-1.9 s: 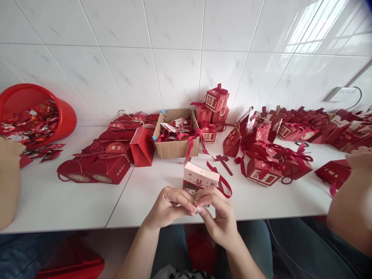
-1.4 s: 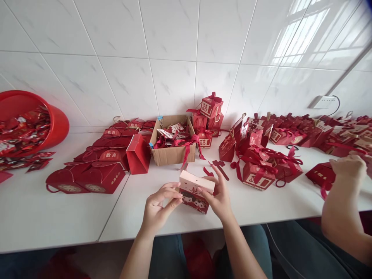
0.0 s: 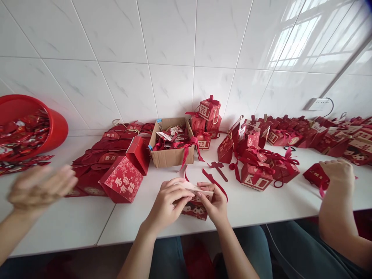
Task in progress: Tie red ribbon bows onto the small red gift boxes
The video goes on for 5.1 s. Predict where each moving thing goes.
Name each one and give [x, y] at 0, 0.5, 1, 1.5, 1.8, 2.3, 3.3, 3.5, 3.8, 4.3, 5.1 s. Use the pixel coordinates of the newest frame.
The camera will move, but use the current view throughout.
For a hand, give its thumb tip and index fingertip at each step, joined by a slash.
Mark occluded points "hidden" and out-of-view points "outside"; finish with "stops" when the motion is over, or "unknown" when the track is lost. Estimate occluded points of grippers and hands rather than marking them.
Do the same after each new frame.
pink and red cartoon couple gift box: [195, 203] [195, 205] [195, 204] [194, 203] [196, 206] [193, 206] [195, 239] [201, 233] [205, 228] [200, 240] [198, 248]
tan handle strap: hidden hidden hidden hidden hidden [183, 195] [174, 216] [184, 225] [182, 223] [184, 229] [191, 235]
left hand: [189, 197]/[194, 197] [190, 197]/[198, 200] [186, 195]/[192, 195] [189, 200]/[191, 200] [192, 198]/[196, 199] [189, 195]/[185, 186] [193, 222]/[179, 192] [177, 207]/[178, 196] [171, 219]/[169, 214] [183, 211]/[189, 212] [199, 232]/[205, 235]
right hand: [199, 193]/[201, 191] [200, 193]/[201, 191] [201, 192]/[202, 191] [201, 191]/[201, 193] [202, 195]/[200, 195] [199, 201]/[199, 200] [201, 226]/[208, 223] [206, 221]/[213, 218] [212, 216]/[219, 215] [204, 236]/[212, 235] [205, 238]/[213, 235]

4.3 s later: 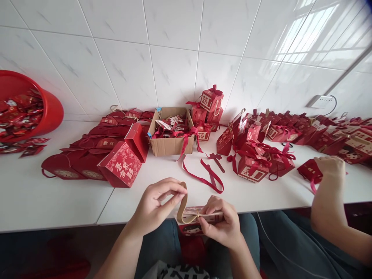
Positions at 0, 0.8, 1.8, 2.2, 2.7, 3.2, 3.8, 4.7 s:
pink and red cartoon couple gift box: [196, 221] [194, 226] [197, 214] [198, 210] [199, 204] [224, 173] [244, 128] [236, 136]
tan handle strap: [181, 211] [187, 217] [188, 218] [190, 217] [191, 207] [241, 154] [262, 111] hidden
red floral gift box: [120, 165] [120, 165] [120, 165] [120, 165] [120, 165] [120, 165] [120, 165] [152, 182]
left hand: [180, 195]/[186, 196] [195, 214]/[201, 217] [192, 216]/[196, 215] [194, 215]/[196, 213] [196, 207]/[195, 206] [177, 198]/[174, 185] [153, 206]/[142, 187] [149, 173]/[129, 160]
right hand: [200, 218]/[207, 218] [201, 220]/[208, 217] [203, 217]/[211, 220] [204, 216]/[212, 219] [204, 212]/[213, 216] [235, 170]/[242, 174] [259, 117]/[262, 121] [188, 178]/[197, 164]

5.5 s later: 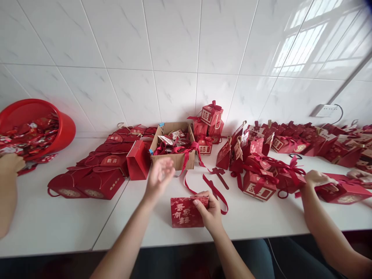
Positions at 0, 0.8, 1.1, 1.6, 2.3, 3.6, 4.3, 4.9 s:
red floral gift box: [188, 212] [187, 210] [187, 209] [189, 213] [189, 214] [188, 217] [190, 227] [190, 225]
short red handle strap: hidden hidden [180, 127] [152, 186] [151, 183] [157, 222] [177, 216] [177, 209]
left hand: [173, 167]/[171, 159] [175, 128]/[172, 126] [172, 129]/[175, 128] [148, 192]/[152, 185] [155, 185]/[153, 183] [163, 217]/[162, 218] [185, 213]/[184, 216] [180, 214]/[179, 226]
right hand: [195, 200]/[196, 201] [194, 199]/[194, 199] [194, 199]/[194, 198] [196, 201]/[196, 201] [196, 200]/[196, 201] [197, 207]/[197, 207] [196, 219]/[192, 214] [196, 219]/[193, 215]

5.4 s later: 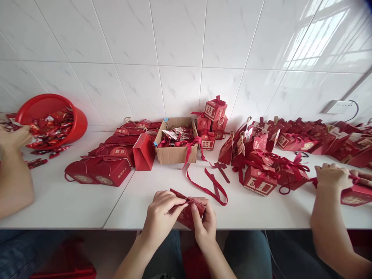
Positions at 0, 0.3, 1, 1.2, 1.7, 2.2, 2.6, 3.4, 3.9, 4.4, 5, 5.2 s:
red floral gift box: [189, 212] [189, 212] [188, 211] [188, 210] [188, 209] [186, 216] [184, 217] [183, 220] [183, 221] [181, 220] [183, 220] [184, 219]
short red handle strap: [178, 195] [178, 195] [177, 194] [177, 194] [177, 196] [176, 210] [165, 213] [174, 223] [174, 223] [175, 233] [179, 230] [179, 231]
left hand: [184, 201]/[186, 204] [182, 202]/[187, 207] [180, 206]/[187, 212] [180, 203]/[186, 210] [182, 197]/[180, 195] [180, 212]/[186, 190] [160, 212]/[157, 215] [176, 215]/[183, 214] [180, 215]/[182, 223] [178, 230]/[183, 230] [181, 230]/[187, 224] [181, 230]/[186, 226]
right hand: [195, 206]/[192, 202] [195, 206]/[192, 202] [195, 205]/[192, 201] [195, 205]/[192, 201] [195, 206]/[191, 202] [188, 209]/[195, 211] [191, 211]/[196, 211] [185, 230]/[189, 227] [184, 234]/[188, 231] [186, 229]/[190, 227] [189, 224]/[193, 222] [189, 225]/[194, 224]

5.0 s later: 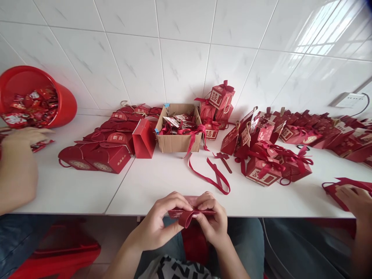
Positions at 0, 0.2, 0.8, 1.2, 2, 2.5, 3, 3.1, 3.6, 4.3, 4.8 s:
red floral gift box: [191, 211] [191, 210] [192, 211] [190, 207] [238, 151] [231, 134] stops
short red handle strap: [185, 219] [185, 220] [186, 217] [188, 206] hidden hidden hidden hidden hidden hidden hidden
plain red gift box: [144, 139] [144, 139] [144, 139] [144, 139] [144, 139] [144, 139] [144, 139] [144, 139] [139, 149] [188, 186] [196, 185]
left hand: [187, 219]/[193, 214] [187, 219]/[192, 215] [187, 216]/[190, 206] [184, 204]/[184, 197] [165, 194]/[163, 185] [166, 196]/[165, 185] [140, 170]/[130, 162] [140, 158]/[127, 149] [134, 144]/[112, 137] [180, 175]/[179, 171] [178, 140]/[180, 142]
right hand: [195, 214]/[199, 212] [195, 214]/[200, 213] [197, 212]/[201, 212] [195, 207]/[199, 200] [235, 157]/[245, 155] [232, 140]/[239, 135] [229, 159]/[241, 150] [230, 166]/[242, 157] [237, 187]/[243, 181] [201, 175]/[201, 168] [205, 174]/[204, 175]

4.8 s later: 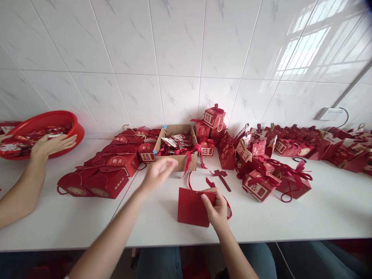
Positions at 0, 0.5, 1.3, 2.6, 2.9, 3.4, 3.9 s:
white printed card tag: hidden hidden [181, 178] [195, 205] stops
left hand: [176, 162]/[178, 163] [174, 130]/[172, 129] [171, 169]/[176, 168] [197, 199]/[193, 198] [197, 199]/[192, 197] [195, 199]/[190, 198] [195, 199]/[188, 198]

